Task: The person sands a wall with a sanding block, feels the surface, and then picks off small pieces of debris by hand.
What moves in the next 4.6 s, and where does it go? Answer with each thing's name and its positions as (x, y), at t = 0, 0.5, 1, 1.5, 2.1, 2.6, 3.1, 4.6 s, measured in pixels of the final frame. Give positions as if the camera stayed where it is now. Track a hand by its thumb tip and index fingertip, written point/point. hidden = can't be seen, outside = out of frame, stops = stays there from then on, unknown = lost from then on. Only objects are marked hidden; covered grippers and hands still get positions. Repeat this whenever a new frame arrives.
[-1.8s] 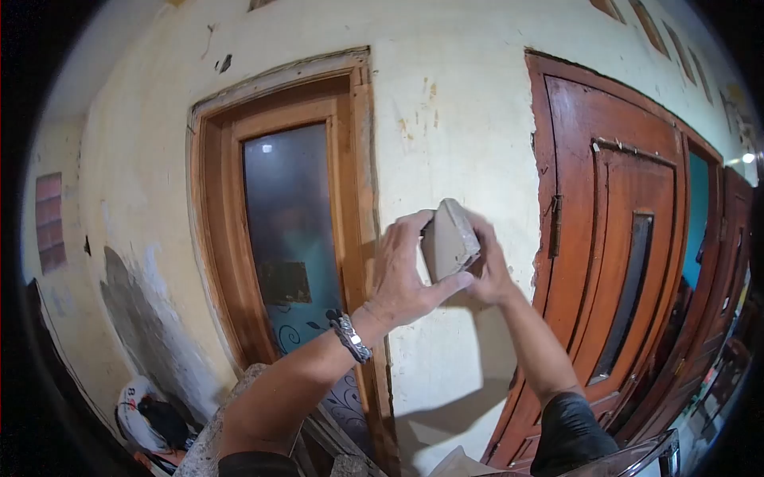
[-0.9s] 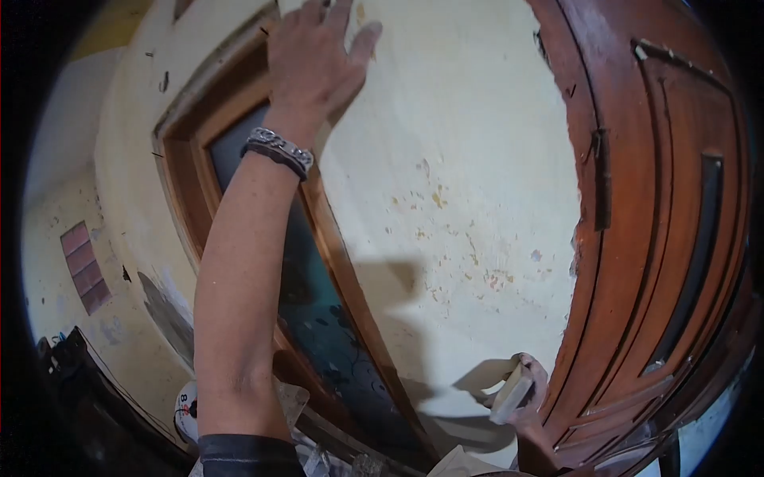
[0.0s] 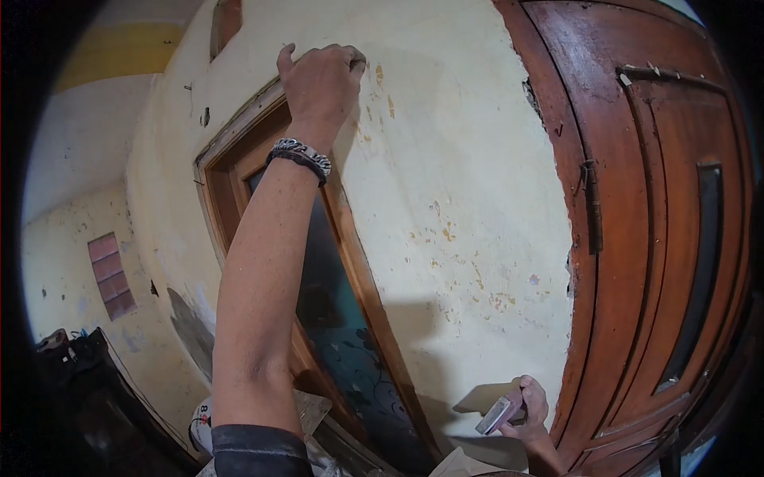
left hand: (355, 63)/(356, 64) (363, 58)/(358, 58) (365, 62)/(358, 62) (365, 68)/(358, 61) (364, 68)/(357, 62) (361, 79)/(354, 73) (331, 141)/(327, 93) (382, 118)/(383, 104)

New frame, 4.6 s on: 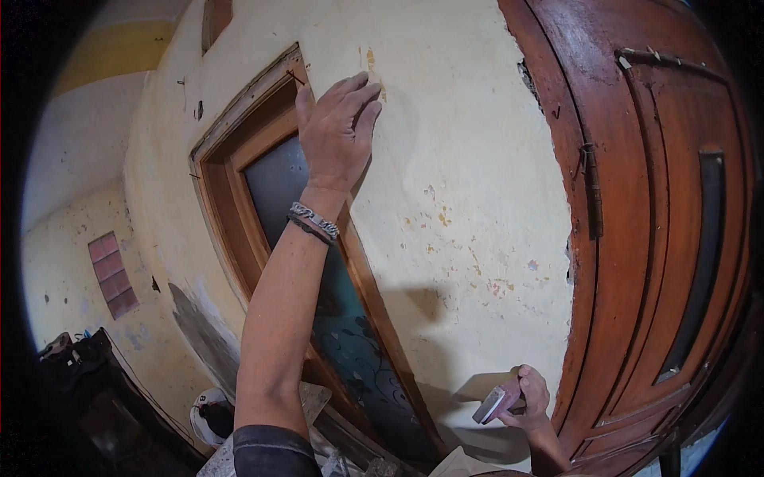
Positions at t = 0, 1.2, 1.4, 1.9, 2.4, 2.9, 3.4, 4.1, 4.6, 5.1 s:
left hand: (374, 102)/(374, 89) (374, 83)/(376, 80) (376, 81)/(375, 76) (375, 73)/(372, 67) (363, 57)/(354, 55) (356, 114)/(380, 73) (360, 117)/(368, 75) (383, 175)/(347, 127) (365, 155)/(343, 108) (348, 122)/(326, 80)

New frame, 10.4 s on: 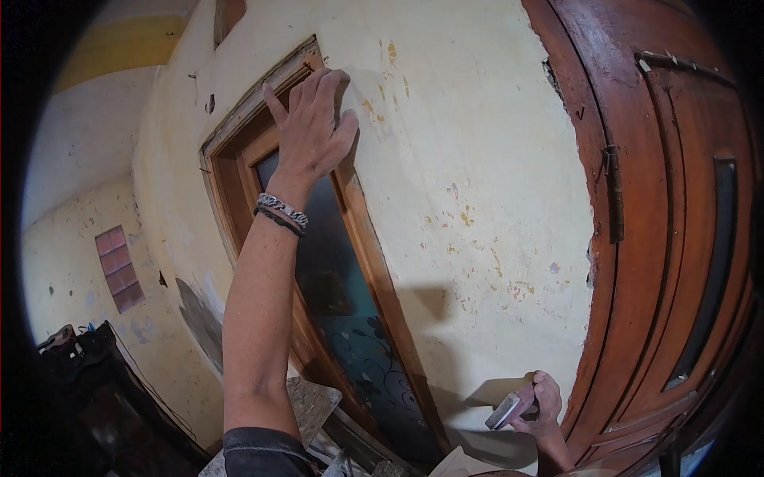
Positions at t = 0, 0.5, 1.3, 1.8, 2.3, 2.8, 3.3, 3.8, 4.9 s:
left hand: (345, 114)/(338, 75) (347, 114)/(339, 78) (333, 83)/(338, 76) (344, 75)/(348, 74) (343, 80)/(347, 69) (357, 104)/(346, 79) stops

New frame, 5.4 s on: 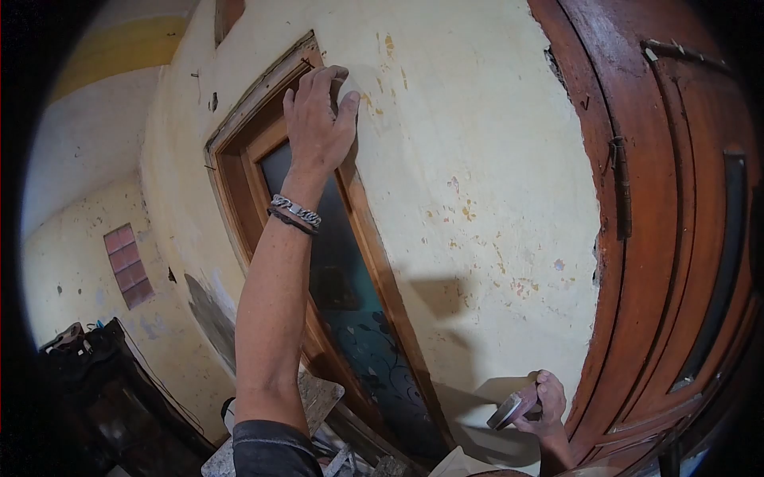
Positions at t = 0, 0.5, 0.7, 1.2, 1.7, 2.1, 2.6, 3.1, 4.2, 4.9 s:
left hand: (352, 96)/(342, 73) (350, 97)/(341, 74) (350, 94)/(338, 68) (354, 94)/(342, 71) (353, 96)/(340, 71) (353, 96)/(343, 72) (350, 97)/(339, 71) (355, 98)/(342, 73) (343, 87)/(338, 74) (339, 72)/(331, 66)

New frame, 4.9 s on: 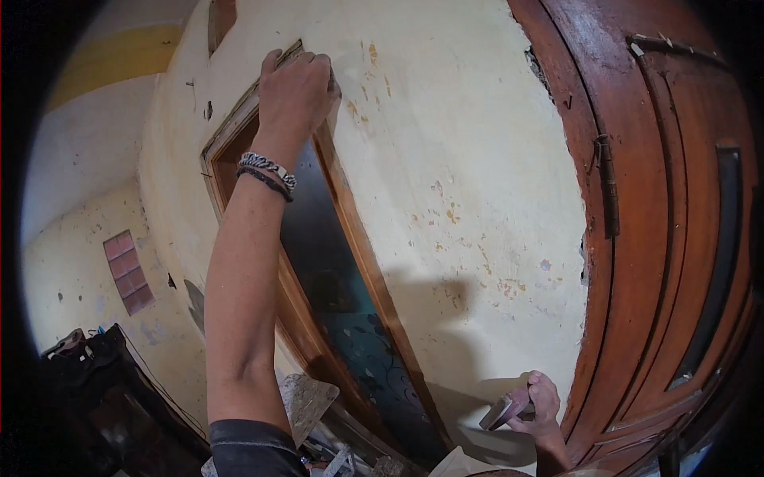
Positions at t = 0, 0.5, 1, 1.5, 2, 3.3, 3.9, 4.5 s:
hand sanding block: (505, 409) (504, 408) (403, 364) (398, 469) (399, 474) outside outside outside
left hand: (326, 81)/(318, 75) (323, 91)/(314, 84) (433, 432)/(429, 358) (386, 471)/(412, 456) (378, 476)/(406, 457) outside/(409, 467) outside/(392, 473) outside/(406, 474)
right hand: (499, 413)/(530, 387) (500, 409)/(529, 387) (412, 403)/(427, 347) (360, 77)/(331, 65) (351, 75)/(325, 82) (332, 77)/(328, 76) (332, 74)/(322, 71) (335, 81)/(323, 83)

